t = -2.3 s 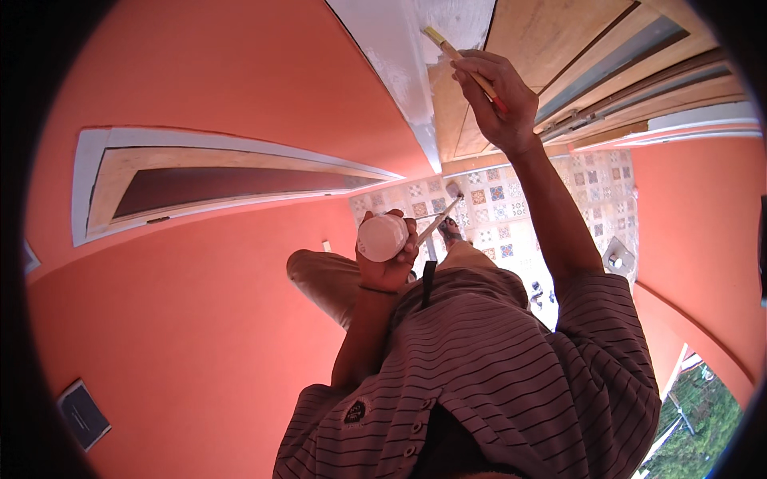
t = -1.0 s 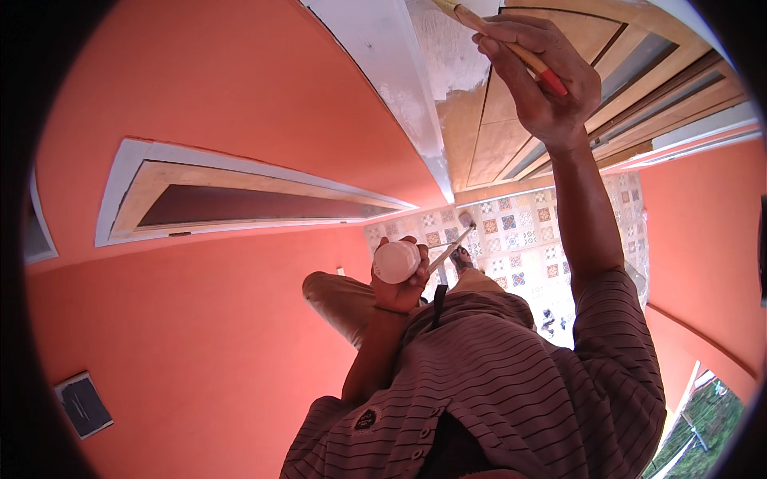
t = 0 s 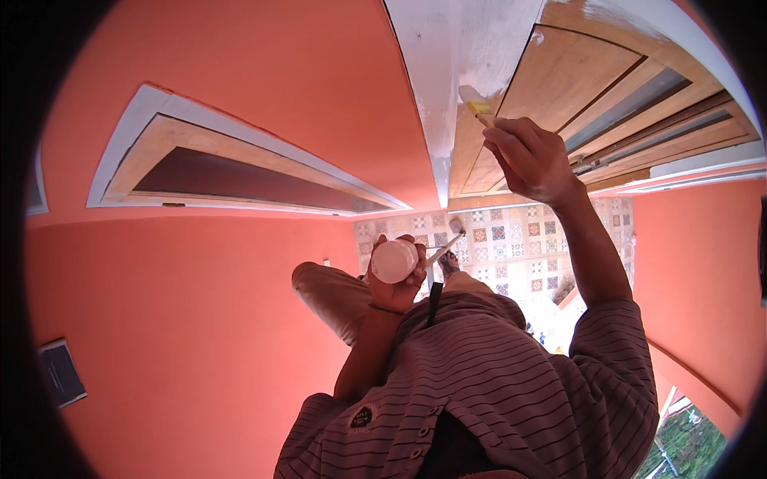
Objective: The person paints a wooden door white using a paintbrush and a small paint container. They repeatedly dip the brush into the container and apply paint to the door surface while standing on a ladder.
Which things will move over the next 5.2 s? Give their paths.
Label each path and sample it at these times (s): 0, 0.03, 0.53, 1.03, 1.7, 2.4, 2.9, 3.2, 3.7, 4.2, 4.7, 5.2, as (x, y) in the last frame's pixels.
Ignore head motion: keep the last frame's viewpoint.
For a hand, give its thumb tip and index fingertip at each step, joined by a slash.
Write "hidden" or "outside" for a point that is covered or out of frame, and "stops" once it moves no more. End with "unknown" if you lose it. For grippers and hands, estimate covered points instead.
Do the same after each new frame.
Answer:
wooden paintbrush with red tip: (490, 123) (490, 122) (495, 113) (503, 92) (543, 54) (493, 137) (536, 87) (509, 118) (518, 105) (566, 95) (539, 153) (506, 98)
right hand: (496, 143)/(490, 130) (496, 140)/(492, 127) (503, 119)/(500, 108) (505, 99)/(506, 88) (527, 82)/(525, 69) (496, 158)/(492, 142) (529, 115)/(533, 98) (509, 143)/(508, 126) (523, 119)/(520, 107) (570, 114)/(577, 105) (543, 174)/(535, 161) (503, 105)/(497, 106)

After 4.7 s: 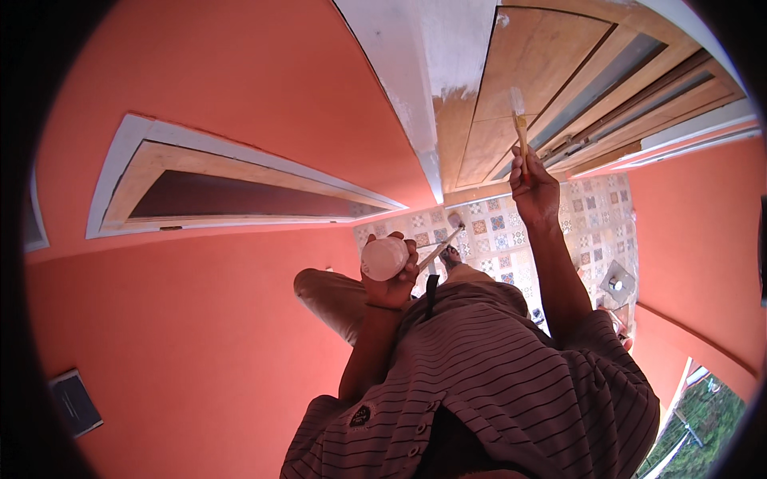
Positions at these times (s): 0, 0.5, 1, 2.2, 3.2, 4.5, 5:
wooden paintbrush with red tip: (523, 135) (482, 85) (487, 139) (522, 20) (456, 126) (444, 128) (453, 158)
right hand: (530, 156)/(520, 144) (480, 92)/(474, 94) (490, 142)/(486, 144) (529, 38)/(524, 43) (454, 136)/(461, 136) (444, 130)/(445, 138) (452, 163)/(457, 173)

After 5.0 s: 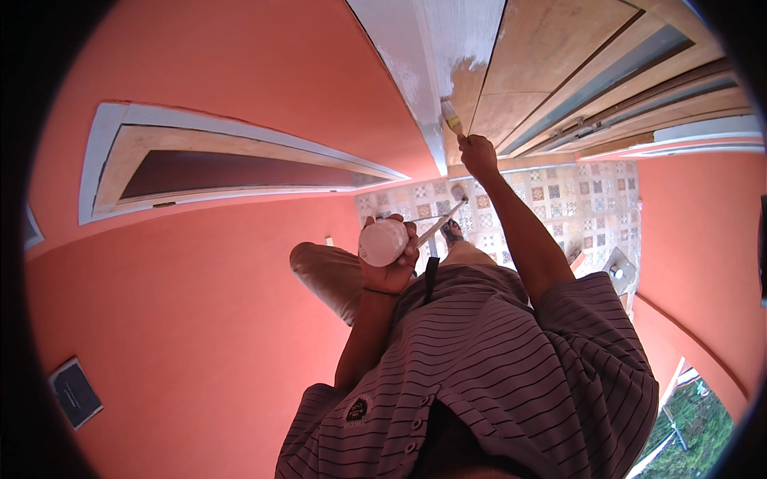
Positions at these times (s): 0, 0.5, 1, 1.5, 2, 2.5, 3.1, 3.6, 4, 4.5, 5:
wooden paintbrush with red tip: (459, 132) (458, 115) (465, 118) (469, 117) (475, 74) (470, 125) (500, 148) (506, 173) (488, 212) (470, 212) (474, 209)
small plastic cup of white paint: (382, 242) (382, 243) (383, 241) (382, 243) (386, 240) (383, 246) (392, 228) (418, 213) (431, 202) (442, 201) (444, 202)
left hand: (368, 220)/(398, 218) (365, 220)/(396, 218) (366, 217)/(398, 216) (365, 220)/(395, 217) (371, 216)/(403, 216) (368, 222)/(399, 222) (374, 207)/(406, 206) (393, 192)/(425, 195) (403, 180)/(430, 184) (410, 175)/(442, 180) (411, 176)/(444, 181)
right hand: (458, 136)/(463, 147) (456, 112)/(453, 126) (469, 123)/(464, 137) (469, 123)/(479, 128) (477, 88)/(476, 86) (472, 123)/(480, 133) (525, 174)/(516, 158) (536, 196)/(522, 159) (530, 214)/(520, 194) (475, 212)/(474, 201) (483, 205)/(485, 195)

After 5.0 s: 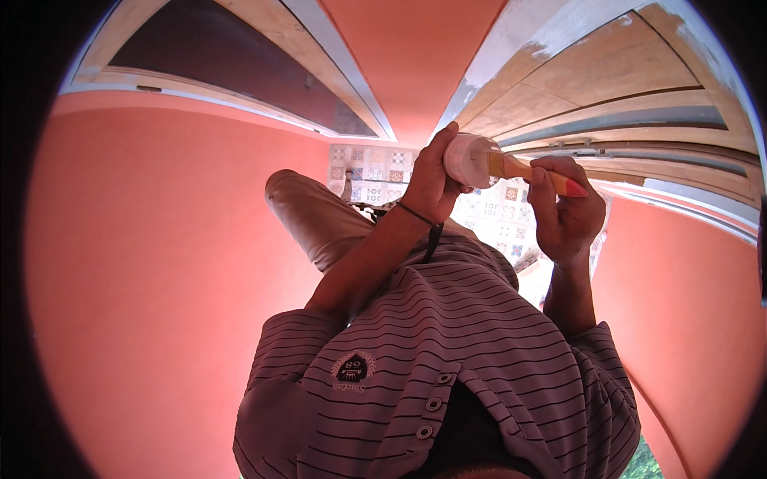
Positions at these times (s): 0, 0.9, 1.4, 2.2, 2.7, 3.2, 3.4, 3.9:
wooden paintbrush with red tip: (525, 171) (536, 170) (545, 182) (505, 95) (494, 106) (490, 106) (495, 91) (495, 85)
small plastic cup of white paint: (471, 160) (467, 147) (471, 146) (421, 181) (413, 180) (405, 182) stops
left hand: (447, 124)/(476, 140) (446, 113)/(474, 129) (452, 112)/(480, 129) (409, 149)/(444, 163) (399, 152)/(435, 164) (392, 153)/(428, 164) stops
right hand: (536, 171)/(539, 162) (557, 181)/(563, 172) (552, 199)/(550, 185) (499, 105)/(508, 101) (491, 112)/(499, 116) (491, 109)/(495, 114) (497, 97)/(495, 103) (500, 90)/(496, 96)

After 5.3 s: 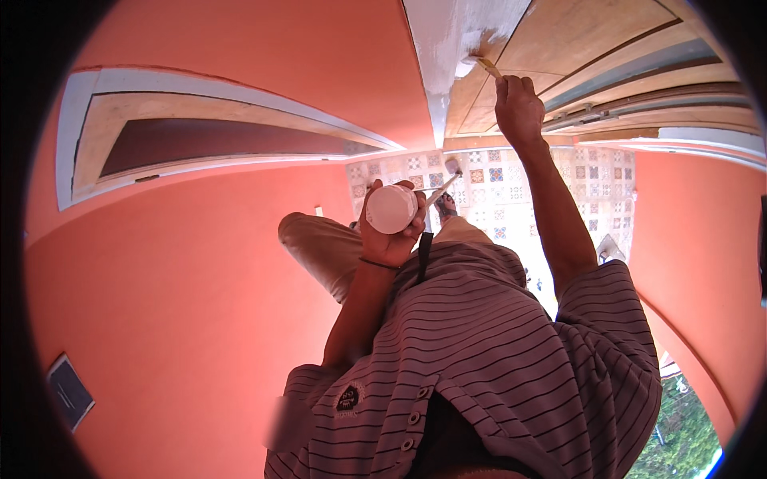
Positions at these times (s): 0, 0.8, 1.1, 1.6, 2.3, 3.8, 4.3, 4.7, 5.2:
wooden paintbrush with red tip: (495, 73) (478, 89) (484, 89) (498, 65) (484, 57) (489, 105) (514, 69) (486, 80) (500, 72)
right hand: (498, 80)/(506, 85) (475, 99)/(484, 98) (482, 96)/(493, 99) (492, 80)/(501, 75) (484, 70)/(491, 73) (486, 109)/(496, 113) (507, 80)/(514, 79) (481, 88)/(490, 91) (497, 80)/(506, 86)

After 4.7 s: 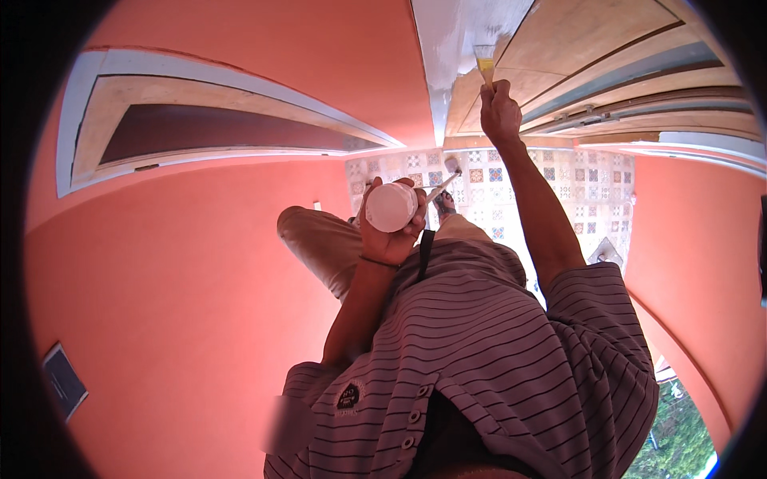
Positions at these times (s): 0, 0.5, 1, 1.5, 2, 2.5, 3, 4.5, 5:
wooden paintbrush with red tip: (488, 78) (503, 70) (540, 49) (495, 86) (482, 91) (509, 61) (520, 62) (526, 189) (512, 180)
small plastic cup of white paint: (391, 207) (390, 204) (390, 205) (389, 206) (393, 206) (391, 204) (389, 204) (458, 169) (466, 168)
left hand: (373, 180)/(408, 184) (372, 179)/(408, 181) (372, 179)/(407, 180) (371, 180)/(407, 182) (374, 178)/(410, 182) (373, 178)/(409, 179) (372, 178)/(407, 182) (427, 138)/(460, 150) (434, 134)/(470, 146)
right hand: (483, 86)/(492, 89) (499, 78)/(508, 84) (524, 64)/(532, 66) (492, 90)/(502, 93) (480, 94)/(493, 97) (502, 77)/(513, 78) (517, 71)/(525, 76) (527, 187)/(533, 174) (513, 175)/(518, 167)

